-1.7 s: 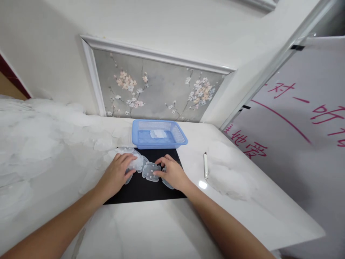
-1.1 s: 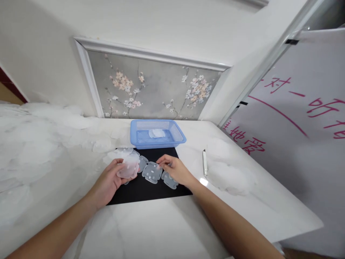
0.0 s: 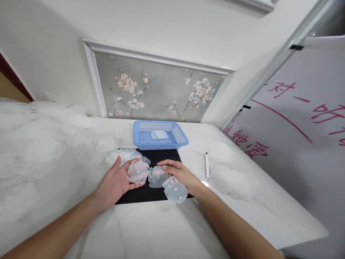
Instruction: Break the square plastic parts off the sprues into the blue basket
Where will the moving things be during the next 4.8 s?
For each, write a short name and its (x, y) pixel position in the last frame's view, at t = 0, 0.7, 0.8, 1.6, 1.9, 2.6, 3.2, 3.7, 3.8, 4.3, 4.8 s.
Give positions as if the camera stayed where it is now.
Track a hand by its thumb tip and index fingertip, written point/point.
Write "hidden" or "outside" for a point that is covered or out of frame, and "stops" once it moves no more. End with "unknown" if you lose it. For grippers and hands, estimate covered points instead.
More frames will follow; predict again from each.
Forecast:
translucent square plastic part: (175, 191) (173, 195) (172, 197) (183, 196) (182, 192) hidden hidden hidden hidden hidden hidden
translucent square plastic part: (158, 177) (171, 190) (169, 191) (179, 189) (178, 183) hidden hidden hidden hidden hidden hidden
translucent square plastic part: (138, 172) (141, 177) (141, 178) (154, 175) (158, 170) (154, 136) hidden hidden hidden hidden hidden
translucent square plastic part: hidden hidden hidden (141, 166) (141, 166) (138, 167) (152, 167) (152, 169) (151, 170) (150, 171) (151, 176)
translucent square plastic part: hidden hidden hidden hidden hidden hidden (123, 178) (129, 177) (128, 178) (127, 180) (133, 177)
left hand: (123, 155)/(140, 158) (124, 157)/(145, 161) (123, 157)/(146, 162) (126, 161)/(127, 165) (57, 139)/(61, 138) (123, 170)/(126, 169) (126, 162)/(127, 166) (121, 176)/(136, 163) (118, 181)/(136, 163) (121, 185)/(137, 164) (136, 183)/(143, 161)
right hand: (161, 166)/(157, 165) (153, 176)/(158, 171) (149, 193)/(149, 173) (162, 173)/(159, 168) (162, 160)/(164, 162) (140, 154)/(148, 155) (157, 164)/(154, 158) (160, 165)/(154, 158) (160, 167)/(154, 159) (163, 182)/(148, 160) (145, 174)/(143, 170)

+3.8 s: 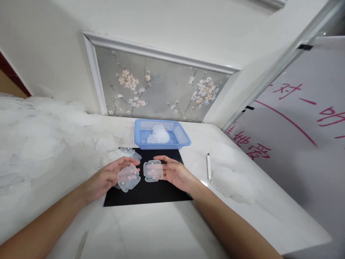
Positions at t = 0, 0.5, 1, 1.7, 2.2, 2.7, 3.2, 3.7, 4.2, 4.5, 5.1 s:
translucent square plastic part: (153, 170) (152, 171) (153, 178) (164, 191) (162, 188) (155, 192) (155, 182) (151, 176) (155, 166) (150, 175) (155, 137)
translucent square plastic part: (128, 178) (128, 181) (134, 178) (148, 178) (148, 171) (142, 175) (129, 167) (131, 169) (133, 171) (136, 176) hidden
left hand: (118, 182)/(137, 164) (122, 186)/(138, 164) (137, 185)/(144, 161) outside/(160, 223) (141, 177)/(138, 181) (146, 184)/(143, 184) (129, 162)/(131, 160) (122, 155)/(136, 160) (120, 154)/(138, 161) (124, 157)/(144, 162) (115, 162)/(125, 160)
right hand: (162, 168)/(156, 159) (164, 183)/(149, 160) (147, 175)/(144, 170) (154, 169)/(158, 177) (156, 164)/(159, 174) (151, 169)/(155, 177) (154, 166)/(151, 164) (159, 169)/(152, 167) (160, 161)/(160, 161) (152, 172)/(154, 171) (131, 167)/(135, 167)

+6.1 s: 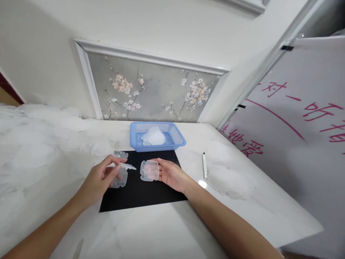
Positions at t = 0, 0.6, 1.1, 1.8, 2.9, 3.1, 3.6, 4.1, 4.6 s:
translucent square plastic part: (150, 170) (150, 171) (153, 167) (152, 167) (136, 188) (154, 185) (171, 187) (172, 184) (172, 180)
translucent square plastic part: (126, 166) (129, 178) (130, 176) (131, 174) (136, 188) (155, 184) (171, 186) (172, 185) (173, 180)
translucent square plastic part: hidden hidden hidden hidden (116, 178) (133, 177) (148, 175) (151, 174) (155, 169)
translucent square plastic part: hidden hidden hidden hidden (109, 168) (107, 173) (110, 170) (131, 177) (131, 176)
left hand: (121, 166)/(121, 171) (128, 175)/(134, 167) (128, 174)/(132, 166) (129, 179)/(134, 165) (113, 172)/(116, 160) (108, 186)/(116, 169) (114, 164)/(106, 168) (129, 171)/(130, 166) (130, 182)/(136, 164)
right hand: (156, 157)/(150, 161) (156, 171)/(152, 154) (154, 165)/(151, 168) (159, 154)/(150, 162) (121, 181)/(127, 178) (136, 176)/(138, 171) (154, 172)/(151, 169) (157, 169)/(154, 169) (162, 165)/(155, 163)

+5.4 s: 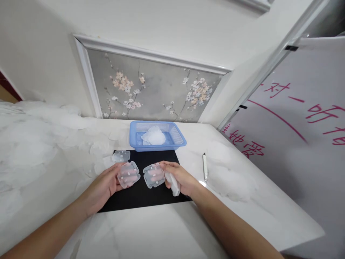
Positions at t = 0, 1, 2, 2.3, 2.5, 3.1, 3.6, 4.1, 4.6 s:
translucent square plastic part: (174, 185) (161, 192) hidden hidden hidden hidden hidden hidden hidden
translucent square plastic part: (174, 185) (161, 192) hidden hidden hidden hidden hidden hidden hidden
translucent square plastic part: (154, 176) (148, 187) hidden hidden hidden hidden hidden hidden hidden
translucent square plastic part: (129, 175) (137, 184) hidden hidden hidden hidden hidden hidden hidden
translucent square plastic part: (122, 156) (122, 156) (133, 168) (152, 171) (153, 173) (154, 174) (152, 175) (152, 176) (155, 171)
translucent square plastic part: hidden hidden (115, 170) (117, 169) (118, 165) (131, 178) (132, 178) (131, 179) (133, 170)
left hand: (124, 162)/(131, 163) (133, 170)/(145, 171) (112, 171)/(112, 170) (114, 166)/(118, 156) (117, 161)/(118, 159) (131, 170)/(132, 160) (125, 188)/(135, 160) (135, 182)/(137, 163) (132, 172)/(137, 171)
right hand: (159, 162)/(156, 168) (145, 176)/(152, 179) (146, 167)/(140, 169) (155, 168)/(157, 162) (158, 164)/(157, 161) (160, 164)/(157, 161) (164, 182)/(155, 165) (163, 183)/(152, 166) (161, 164)/(162, 165)

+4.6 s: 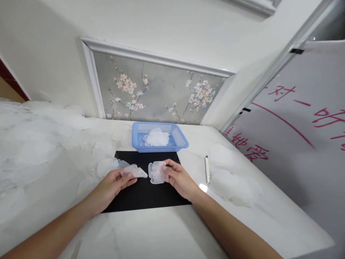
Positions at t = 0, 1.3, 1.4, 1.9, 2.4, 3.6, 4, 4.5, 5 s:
translucent square plastic part: (157, 172) (134, 182) (135, 184) (173, 180) (177, 185) (174, 185) (170, 185) (152, 143) hidden
translucent square plastic part: (135, 171) (137, 180) (137, 182) (173, 179) (176, 184) (174, 184) (171, 184) (154, 143) hidden
translucent square plastic part: hidden (120, 174) (121, 171) (152, 176) (153, 178) (155, 178) (169, 183) (153, 142) hidden
translucent square plastic part: hidden (109, 169) (108, 167) (129, 179) (131, 178) (129, 180) (128, 181) hidden hidden
left hand: (134, 172)/(139, 172) (111, 173)/(112, 160) (110, 173)/(113, 158) (130, 172)/(131, 160) (124, 185)/(133, 159) (125, 162)/(133, 163) (123, 161)/(133, 164) (107, 158)/(109, 155) (98, 168)/(98, 162)
right hand: (163, 165)/(164, 167) (121, 177)/(127, 169) (125, 174)/(129, 170) (158, 170)/(157, 167) (168, 180)/(154, 166) (159, 175)/(157, 171) (161, 164)/(158, 171) (149, 134)/(151, 136) (107, 177)/(112, 172)

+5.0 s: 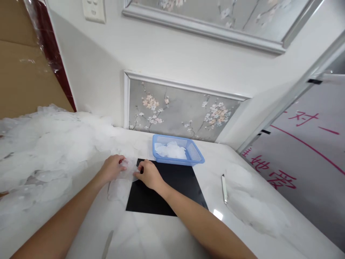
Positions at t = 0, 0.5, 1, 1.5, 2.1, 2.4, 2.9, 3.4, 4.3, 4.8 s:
translucent square plastic part: (135, 173) (171, 180) (175, 180) (175, 180) (176, 179) (175, 183) (175, 182) (176, 183) (174, 192) hidden
translucent square plastic part: (125, 166) (153, 180) (155, 178) (156, 178) (156, 178) (156, 177) (154, 175) (154, 176) (161, 185) hidden
left hand: (127, 167)/(128, 162) (150, 176)/(153, 175) (149, 179)/(156, 166) (156, 182)/(158, 164) (153, 188)/(162, 170) (157, 178)/(159, 173) (151, 164)/(155, 164) (147, 158)/(156, 163) (157, 168)/(165, 167) (124, 179)/(121, 176)
right hand: (134, 176)/(139, 173) (175, 173)/(173, 174) (181, 181)/(174, 172) (188, 191)/(175, 170) (185, 190)/(175, 167) (178, 179)/(177, 177) (181, 177)/(180, 172) (182, 172)/(178, 173) (168, 182)/(172, 181) (141, 145)/(139, 141)

